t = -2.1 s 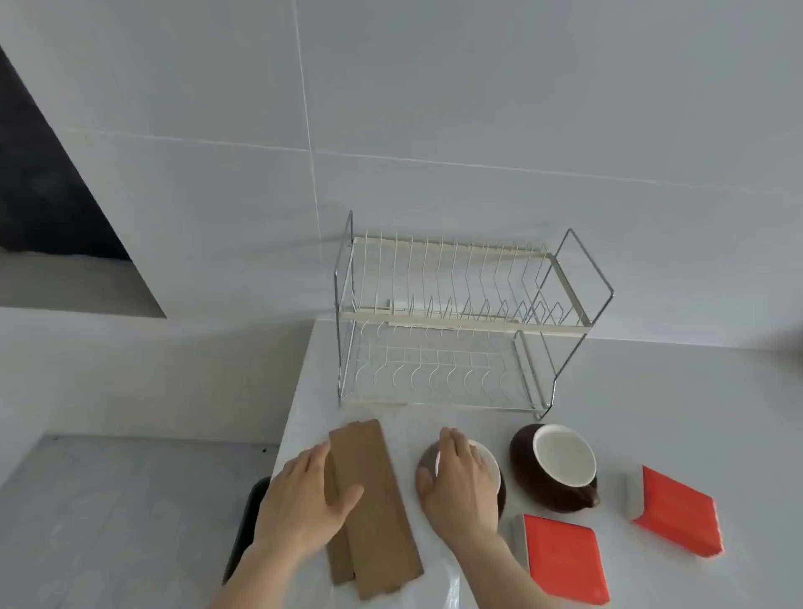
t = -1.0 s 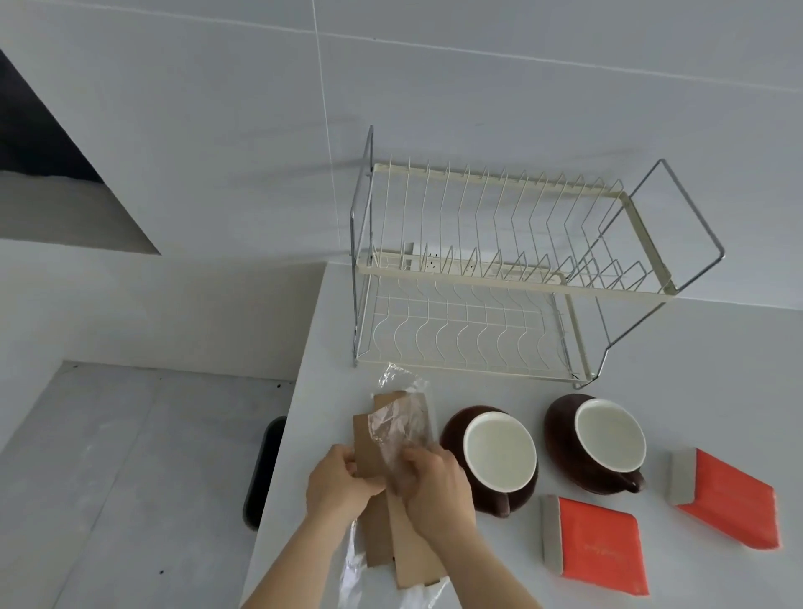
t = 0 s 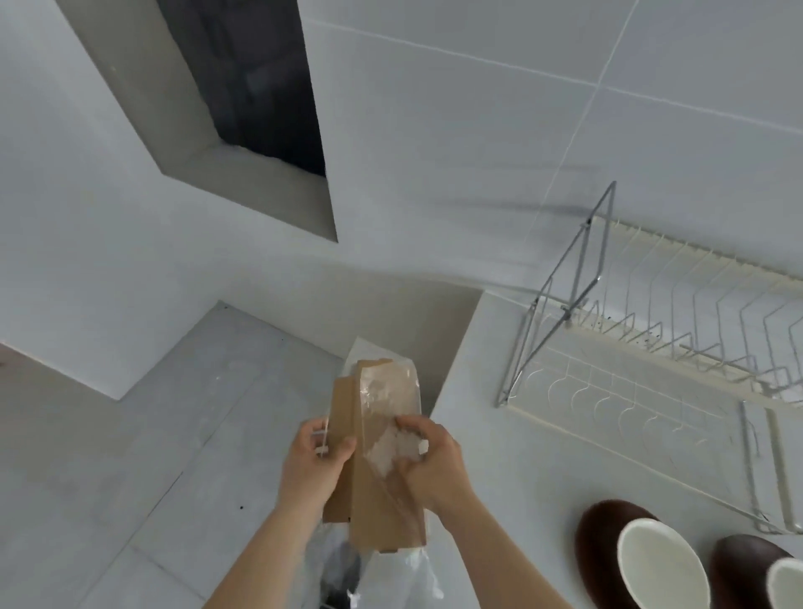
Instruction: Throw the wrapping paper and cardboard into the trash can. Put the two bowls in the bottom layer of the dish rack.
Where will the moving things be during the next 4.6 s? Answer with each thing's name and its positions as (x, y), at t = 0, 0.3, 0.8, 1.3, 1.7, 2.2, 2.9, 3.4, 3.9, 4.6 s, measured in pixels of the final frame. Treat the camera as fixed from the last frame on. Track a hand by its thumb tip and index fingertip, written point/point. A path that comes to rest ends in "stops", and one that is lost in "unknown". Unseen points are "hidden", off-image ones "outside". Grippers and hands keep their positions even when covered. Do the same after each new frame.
brown cardboard with clear plastic wrapping: (378, 455) (355, 448) (369, 478) (376, 495) (373, 480) (373, 480) (373, 480) hidden hidden hidden
left hand: (355, 437)/(336, 424) (336, 431)/(319, 404) (351, 456)/(353, 451) (363, 469)/(370, 469) (347, 451)/(346, 446) (323, 408)/(326, 392) (375, 380)/(381, 348) (560, 489)/(558, 436) (636, 556)/(605, 500) (625, 558)/(622, 573)
right hand: (408, 464)/(396, 424) (362, 438)/(365, 397) (361, 449)/(368, 434) (367, 462)/(373, 460) (372, 441)/(384, 430) (356, 411)/(368, 386) (436, 408)/(456, 369) (665, 557)/(688, 508) outside/(716, 590) (698, 596)/(690, 604)

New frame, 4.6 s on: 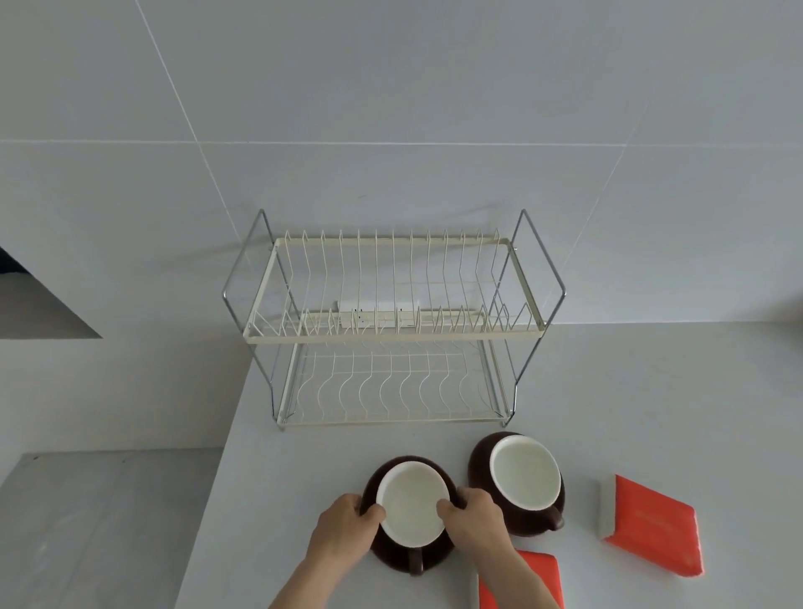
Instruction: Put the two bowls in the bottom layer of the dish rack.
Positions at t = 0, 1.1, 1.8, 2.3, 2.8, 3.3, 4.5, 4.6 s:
brown and white bowl with saucer: (412, 511) (355, 381) (349, 356) (343, 336) (346, 341) stops
left hand: (379, 510)/(370, 525) (322, 372)/(314, 387) (318, 348)/(314, 364) unknown
right hand: (443, 507)/(443, 517) (384, 372)/(386, 386) (371, 352)/(373, 363) (356, 325)/(362, 343) (371, 333)/(383, 351) (383, 381)/(398, 360) (573, 476)/(590, 448) (581, 477)/(594, 454)

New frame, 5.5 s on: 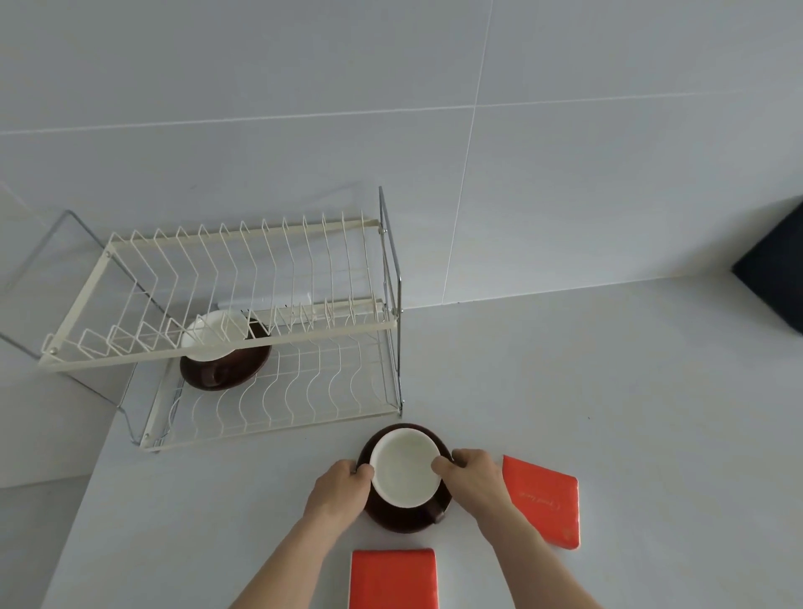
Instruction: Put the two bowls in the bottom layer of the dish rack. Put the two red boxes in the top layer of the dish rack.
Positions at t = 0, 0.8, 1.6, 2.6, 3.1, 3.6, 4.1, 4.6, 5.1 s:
brown and white bowl with saucer: (405, 475) (358, 453) (321, 384) (334, 342) (338, 340) (330, 335) stops
left hand: (365, 471)/(354, 486) (310, 451)/(304, 478) (274, 374)/(270, 397) unknown
right hand: (439, 467)/(458, 479) (390, 440)/(403, 463) (348, 367)/(352, 386) (353, 325)/(355, 348) (353, 326)/(360, 345) (348, 331)/(357, 330) (330, 397)/(344, 361) (350, 447)/(366, 403) (407, 536)/(425, 504)

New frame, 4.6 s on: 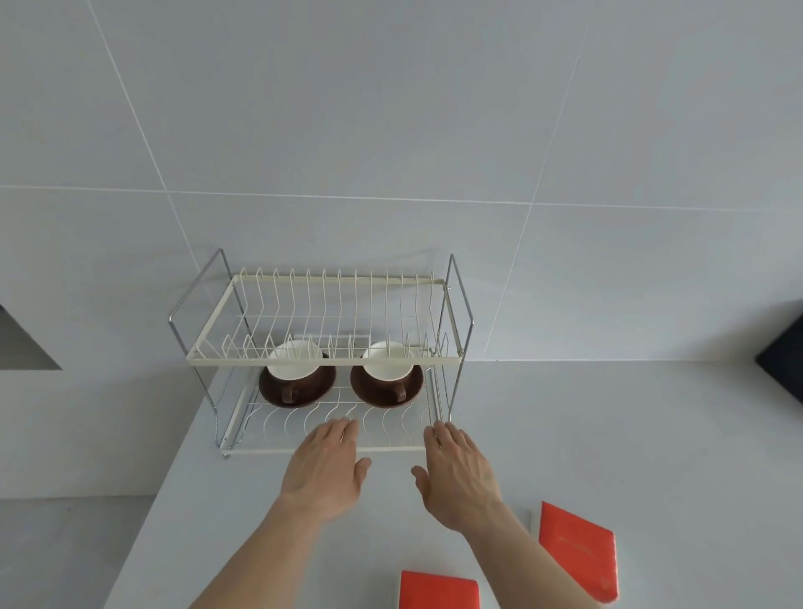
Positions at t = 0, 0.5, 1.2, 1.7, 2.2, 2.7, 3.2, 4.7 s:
red box: (439, 593) (439, 593) outside (438, 501) (402, 346) (326, 295) (293, 312) (278, 316)
left hand: (368, 451)/(356, 412) (391, 531)/(375, 491) (420, 608)/(405, 589) (417, 501)/(398, 491) (377, 326)/(360, 335) (289, 268)/(281, 277) (258, 290)/(255, 294) (357, 314)/(345, 279)
right hand: (414, 462)/(427, 427) (459, 552)/(473, 529) (462, 605)/outside (470, 490)/(468, 499) (432, 320)/(439, 331) (344, 263)/(347, 275) (304, 288)/(316, 302) (408, 315)/(423, 285)

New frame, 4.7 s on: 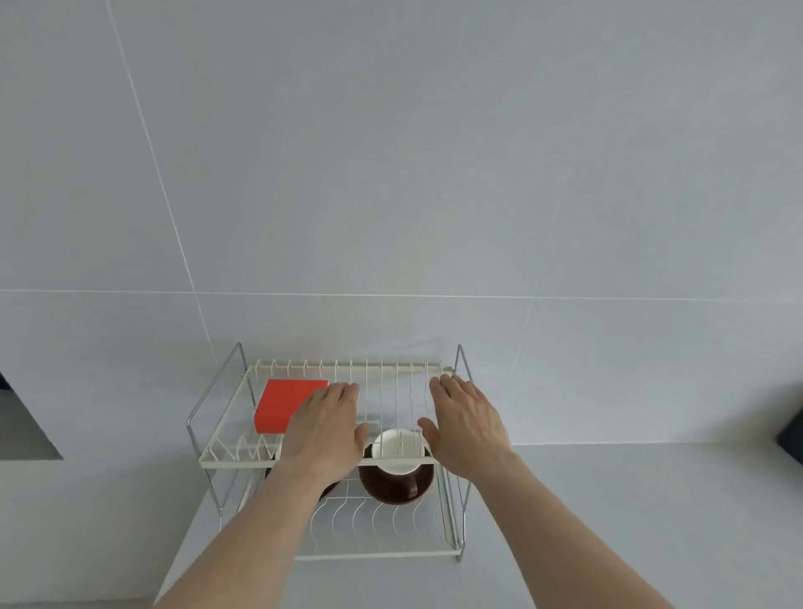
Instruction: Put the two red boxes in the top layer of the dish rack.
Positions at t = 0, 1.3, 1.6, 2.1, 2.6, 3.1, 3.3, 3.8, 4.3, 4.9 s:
red box: hidden outside outside (594, 559) (526, 389) (412, 368) (403, 379) (400, 393) (399, 400) (394, 401)
left hand: (369, 416)/(357, 378) outside outside (571, 552)/(545, 535) (502, 377)/(478, 372) (393, 360)/(376, 360) (385, 373)/(370, 375) (384, 390)/(370, 390) (383, 395)/(367, 393) (384, 391)/(366, 384)
right hand: (419, 415)/(433, 383) outside outside (613, 556)/(616, 572) (547, 370)/(550, 385) (428, 349)/(442, 362) (421, 365)/(431, 371) (414, 386)/(425, 391) (414, 393)/(429, 392) (407, 393)/(419, 382)

